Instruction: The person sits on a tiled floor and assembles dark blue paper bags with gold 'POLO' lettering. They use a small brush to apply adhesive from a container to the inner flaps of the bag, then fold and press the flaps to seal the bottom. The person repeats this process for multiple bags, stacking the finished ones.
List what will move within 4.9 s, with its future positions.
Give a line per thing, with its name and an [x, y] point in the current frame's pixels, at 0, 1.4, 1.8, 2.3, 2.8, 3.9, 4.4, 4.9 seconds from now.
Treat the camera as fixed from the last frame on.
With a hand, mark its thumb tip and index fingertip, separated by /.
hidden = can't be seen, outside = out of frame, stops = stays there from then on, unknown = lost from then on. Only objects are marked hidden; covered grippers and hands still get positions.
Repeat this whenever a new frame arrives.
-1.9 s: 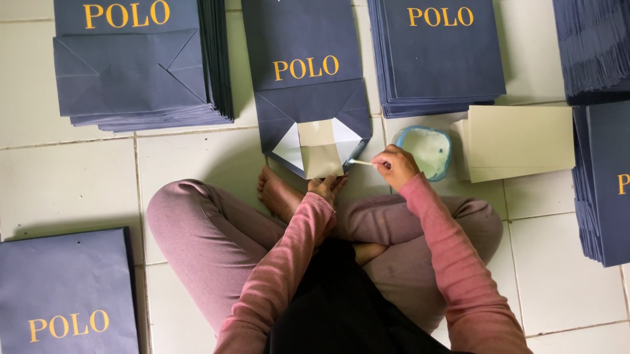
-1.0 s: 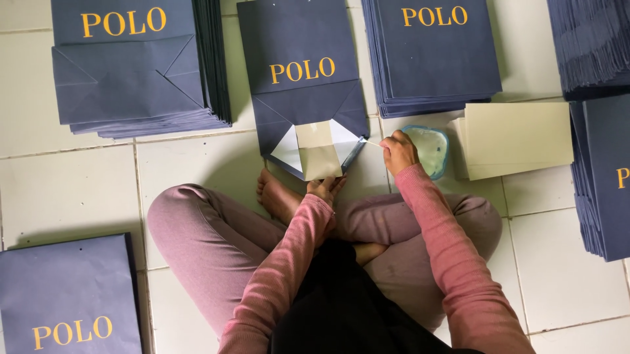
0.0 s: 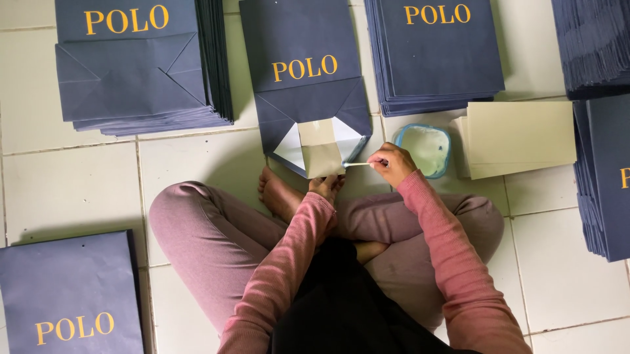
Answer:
small glue brush: [361, 164] [354, 161] [350, 168] [349, 170] [439, 159] [429, 183] [360, 166] [360, 166]
left hand: [336, 173]/[331, 176] [324, 167]/[320, 166] [306, 168]/[310, 165] [315, 169]/[319, 167] [316, 166]/[319, 166] [318, 166]/[319, 168] [325, 172]/[323, 163] [327, 174]/[323, 164]
right hand: [373, 165]/[370, 163] [368, 164]/[365, 160] [362, 169]/[358, 167] [359, 170]/[355, 168] [450, 164]/[446, 162] [441, 189]/[438, 184] [373, 168]/[371, 164] [372, 166]/[368, 162]

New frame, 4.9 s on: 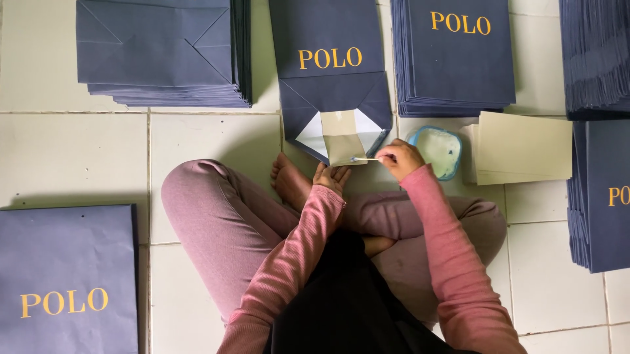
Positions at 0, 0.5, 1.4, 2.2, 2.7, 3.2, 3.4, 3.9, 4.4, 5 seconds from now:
small glue brush: [368, 159] [348, 160] [378, 159] [385, 158] [357, 156] [349, 157] [364, 159] [349, 160] [446, 144] [446, 164]
right hand: [380, 160]/[377, 156] [359, 160]/[356, 157] [390, 160]/[386, 157] [396, 161]/[391, 158] [370, 156]/[365, 154] [360, 157]/[357, 155] [376, 159]/[373, 157] [363, 158]/[359, 157] [456, 151]/[453, 147] [457, 170]/[454, 167]

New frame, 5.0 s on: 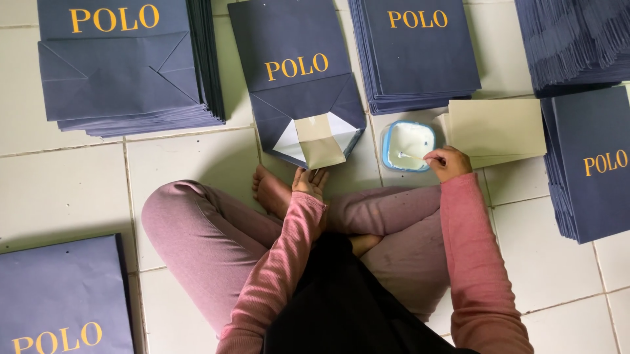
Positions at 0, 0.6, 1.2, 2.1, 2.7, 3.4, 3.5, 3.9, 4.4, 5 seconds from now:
small glue brush: [416, 157] [408, 169] [318, 151] [286, 145] [291, 146] [274, 140] [274, 140] [290, 145] [315, 156] [309, 153]
right hand: [427, 162]/[424, 159] [422, 173]/[419, 170] [331, 150]/[327, 148] [300, 140]/[296, 141] [305, 141]/[301, 143] [286, 133]/[282, 136] [286, 135]/[282, 138] [301, 138]/[301, 142] [325, 149]/[327, 152] [320, 148]/[319, 150]

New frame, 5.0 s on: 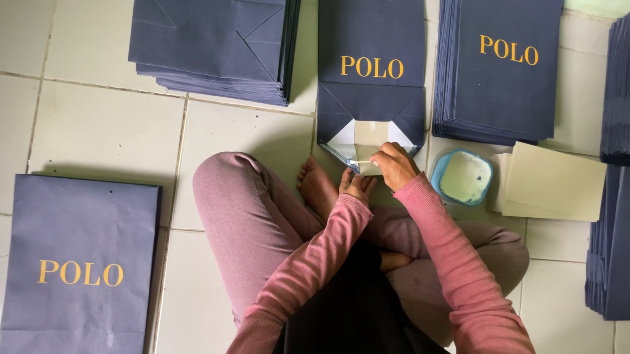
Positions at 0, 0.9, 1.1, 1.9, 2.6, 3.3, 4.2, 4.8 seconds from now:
dark blue POLO paper bag: [372, 79] [367, 76] [366, 75] [367, 76] [371, 73] [366, 65] [364, 68] [362, 69]
small glue brush: [364, 162] [356, 157] [351, 154] [356, 164] [492, 199] [485, 200] stops
left hand: [360, 176]/[353, 164] [357, 171]/[350, 161] [356, 170]/[349, 160] [356, 172]/[346, 159] [358, 169]/[348, 154] [352, 153]/[347, 126] [357, 143]/[348, 115] [349, 157]/[336, 128]
right hand: [375, 159]/[373, 161] [366, 154]/[365, 155] [362, 150]/[360, 153] [368, 159]/[368, 162] [499, 205]/[498, 198] [382, 168]/[384, 143] [364, 141]/[375, 116] [363, 139]/[371, 115]

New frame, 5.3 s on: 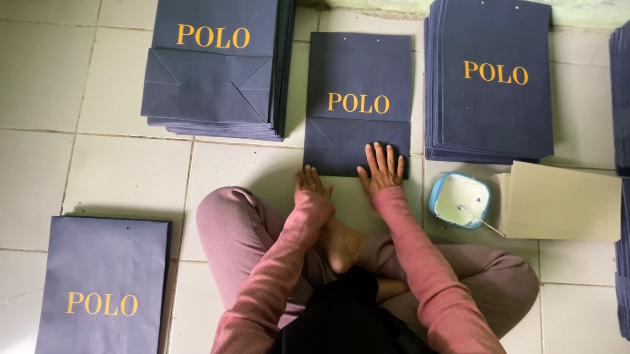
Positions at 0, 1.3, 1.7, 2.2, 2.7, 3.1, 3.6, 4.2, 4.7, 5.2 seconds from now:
left hand: [335, 188]/[314, 171] [365, 169]/[370, 147] [368, 165]/[373, 145] [371, 167]/[372, 146] [368, 167]/[374, 149] [374, 172]/[372, 147] [370, 167]/[372, 145] [327, 180]/[316, 163] [359, 170]/[347, 148] [354, 183]/[343, 156]
right hand: [360, 169]/[368, 146] [373, 179]/[371, 153] [390, 193]/[383, 172] [387, 188]/[390, 167] [369, 178]/[377, 154] [385, 208]/[396, 183] [366, 177]/[373, 157] [360, 180]/[372, 157] stops

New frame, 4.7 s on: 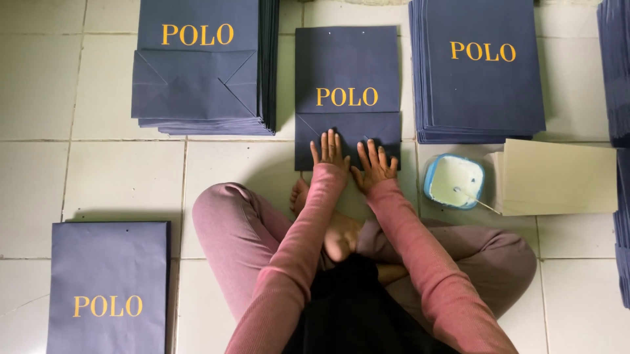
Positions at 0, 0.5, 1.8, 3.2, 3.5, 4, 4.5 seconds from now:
left hand: [349, 158]/[336, 136] [345, 171]/[333, 145] [343, 170]/[331, 144] [344, 171]/[332, 144] [337, 177]/[317, 156] [310, 158]/[289, 147] [295, 132]/[295, 122]
right hand: [352, 169]/[359, 145] [351, 169]/[357, 145] [361, 156]/[363, 127] [359, 139]/[365, 121] [367, 132]/[377, 115] [369, 135]/[393, 116] [356, 144]/[391, 128]

